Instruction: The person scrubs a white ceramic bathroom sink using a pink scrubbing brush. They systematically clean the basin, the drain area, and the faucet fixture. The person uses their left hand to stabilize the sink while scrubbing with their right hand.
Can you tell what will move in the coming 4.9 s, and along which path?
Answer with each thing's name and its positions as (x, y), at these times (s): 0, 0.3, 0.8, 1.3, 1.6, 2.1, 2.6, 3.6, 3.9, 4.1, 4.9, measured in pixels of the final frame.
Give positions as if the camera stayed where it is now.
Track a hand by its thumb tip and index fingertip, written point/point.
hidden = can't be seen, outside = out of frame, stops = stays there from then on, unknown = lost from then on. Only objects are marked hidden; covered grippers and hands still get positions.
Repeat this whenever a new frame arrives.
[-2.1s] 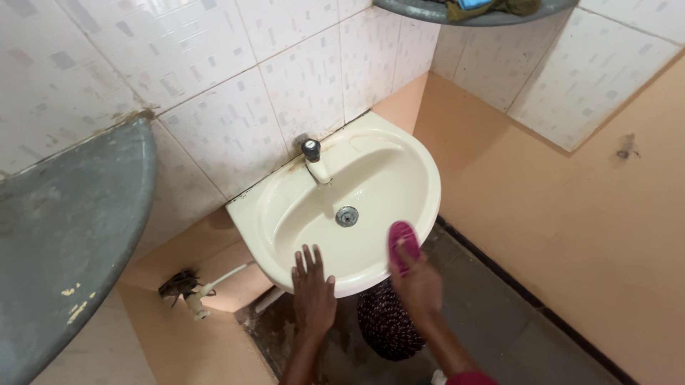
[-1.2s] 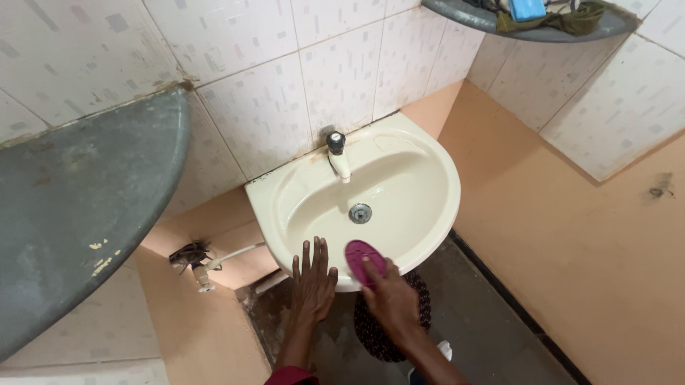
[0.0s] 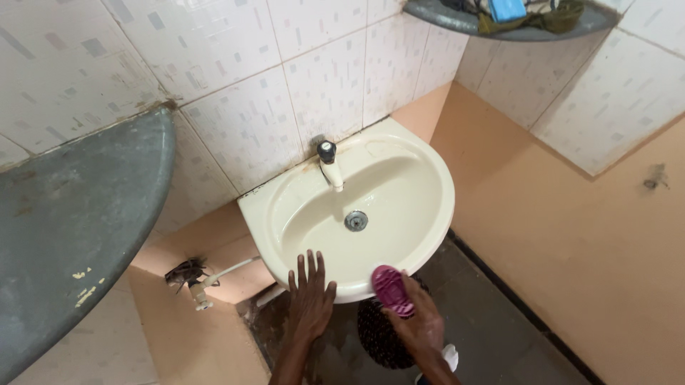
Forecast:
pink scrubbing brush: (393, 291) (376, 287) (352, 292) (339, 287) (330, 293) (331, 306) (339, 277) (258, 258) (285, 284) (313, 285) (257, 238)
left hand: (332, 279)/(315, 253) (335, 303)/(319, 283) (366, 309)/(326, 282) (364, 301)/(315, 281) (350, 299)/(302, 292) (335, 303)/(309, 309) (351, 287)/(317, 280) (281, 264)/(264, 256) (308, 285)/(285, 278) (332, 288)/(308, 277) (273, 252)/(259, 236)
right hand: (385, 307)/(409, 273) (376, 305)/(393, 268) (372, 309)/(372, 281) (378, 230)/(379, 217) (361, 236)/(361, 222) (366, 237)/(366, 227) (369, 238)/(369, 229) (370, 236)/(371, 229) (370, 237)/(371, 229) stops

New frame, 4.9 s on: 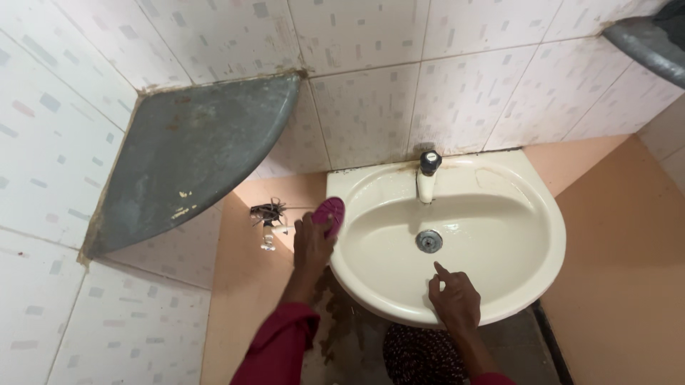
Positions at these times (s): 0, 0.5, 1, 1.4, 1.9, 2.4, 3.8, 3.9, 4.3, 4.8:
pink scrubbing brush: (327, 220) (329, 245) (326, 202) (329, 214) (326, 223) (330, 209) (333, 215) (334, 210) (333, 226) (349, 213)
left hand: (336, 239)/(330, 220) (335, 265)/(333, 242) (331, 223)/(327, 205) (335, 237)/(331, 216) (329, 239)/(325, 218) (332, 232)/(329, 212) (332, 236)/(338, 216) (331, 233)/(338, 213) (332, 240)/(339, 224) (347, 230)/(354, 212)
right hand: (435, 277)/(437, 263) (433, 280)/(434, 264) (435, 280)/(438, 265) (435, 286)/(438, 272) (435, 284)/(438, 269) (432, 301)/(434, 271) (478, 280)/(508, 245) (478, 282)/(507, 247) (479, 280)/(500, 247) (476, 281)/(494, 250)

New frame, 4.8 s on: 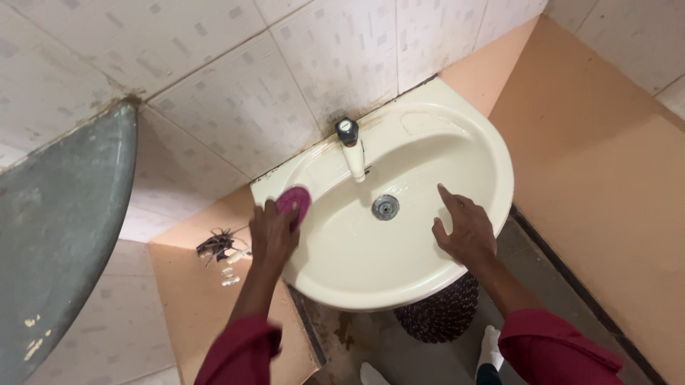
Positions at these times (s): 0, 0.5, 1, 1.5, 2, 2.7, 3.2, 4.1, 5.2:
pink scrubbing brush: (290, 211) (304, 172) (305, 178) (306, 169) (316, 168) (338, 177) (368, 194) (315, 180) (316, 162)
left hand: (295, 229)/(295, 208) (313, 192)/(307, 174) (321, 195)/(310, 176) (321, 188)/(312, 169) (330, 188)/(321, 166) (354, 193)/(338, 177) (383, 201)/(362, 191) (329, 198)/(318, 179) (332, 178)/(324, 166)
right hand: (437, 224)/(442, 186) (438, 223)/(439, 189) (439, 224)/(439, 194) (435, 225)/(436, 195) (435, 225)/(435, 197) stops

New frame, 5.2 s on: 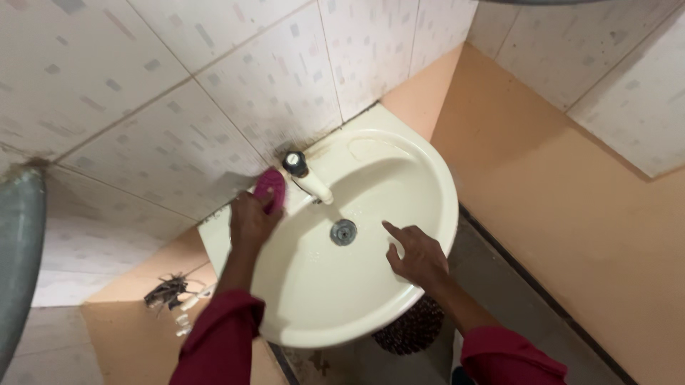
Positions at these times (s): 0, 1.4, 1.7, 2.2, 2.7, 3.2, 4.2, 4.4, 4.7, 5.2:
pink scrubbing brush: (269, 194) (294, 209) (278, 216) (273, 200) (251, 234) (247, 238) (264, 246) (281, 248) (307, 221) (300, 235)
left hand: (287, 209)/(277, 196) (304, 229)/(296, 211) (288, 234)/(282, 216) (284, 217)/(275, 201) (267, 251)/(256, 233) (266, 252)/(257, 238) (257, 272)/(263, 247) (276, 270)/(285, 254) (308, 251)/(315, 239) (300, 257)/(306, 249)

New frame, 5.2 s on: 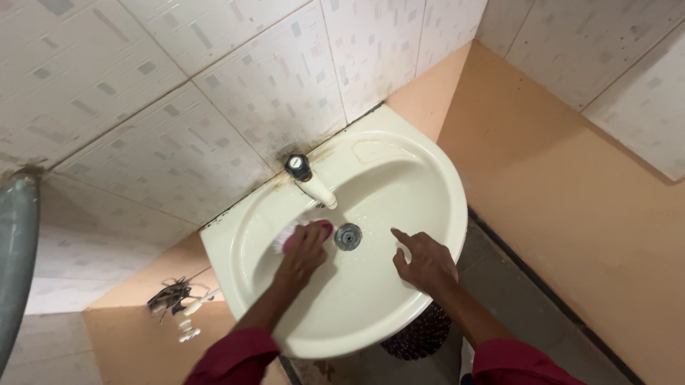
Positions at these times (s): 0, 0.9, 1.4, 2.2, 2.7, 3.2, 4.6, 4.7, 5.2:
pink scrubbing brush: (305, 235) (247, 222) (208, 252) (255, 243) (273, 226) (276, 215) (277, 230) (265, 247) (283, 225)
left hand: (306, 257)/(311, 249) (257, 248)/(247, 226) (221, 269)/(208, 249) (272, 262)/(259, 240) (287, 246)/(277, 221) (292, 237)/(278, 216) (290, 248)/(279, 225) (282, 265)/(270, 240) (293, 247)/(283, 224)

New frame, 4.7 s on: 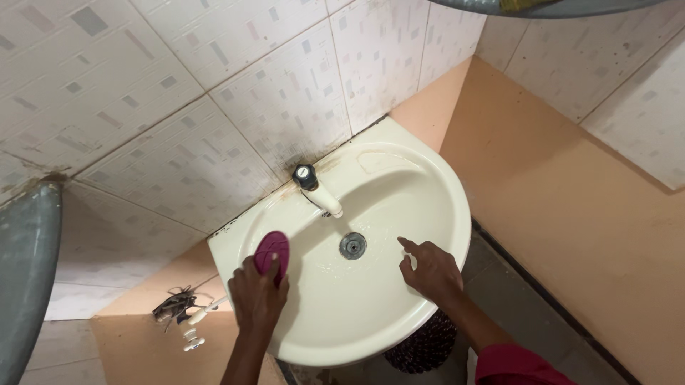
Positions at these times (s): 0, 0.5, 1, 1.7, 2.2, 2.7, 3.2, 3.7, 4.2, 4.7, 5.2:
pink scrubbing brush: (271, 258) (288, 236) (299, 224) (302, 225) (294, 232) (282, 246) (270, 252) (288, 229) (281, 211) (275, 211) (269, 214)
left hand: (287, 275)/(276, 251) (298, 258)/(288, 235) (309, 246)/(298, 224) (309, 249)/(301, 226) (306, 251)/(295, 230) (298, 262)/(286, 242) (290, 270)/(277, 250) (296, 250)/(289, 235) (293, 228)/(285, 214) (289, 229)/(279, 216) (284, 232)/(273, 217)

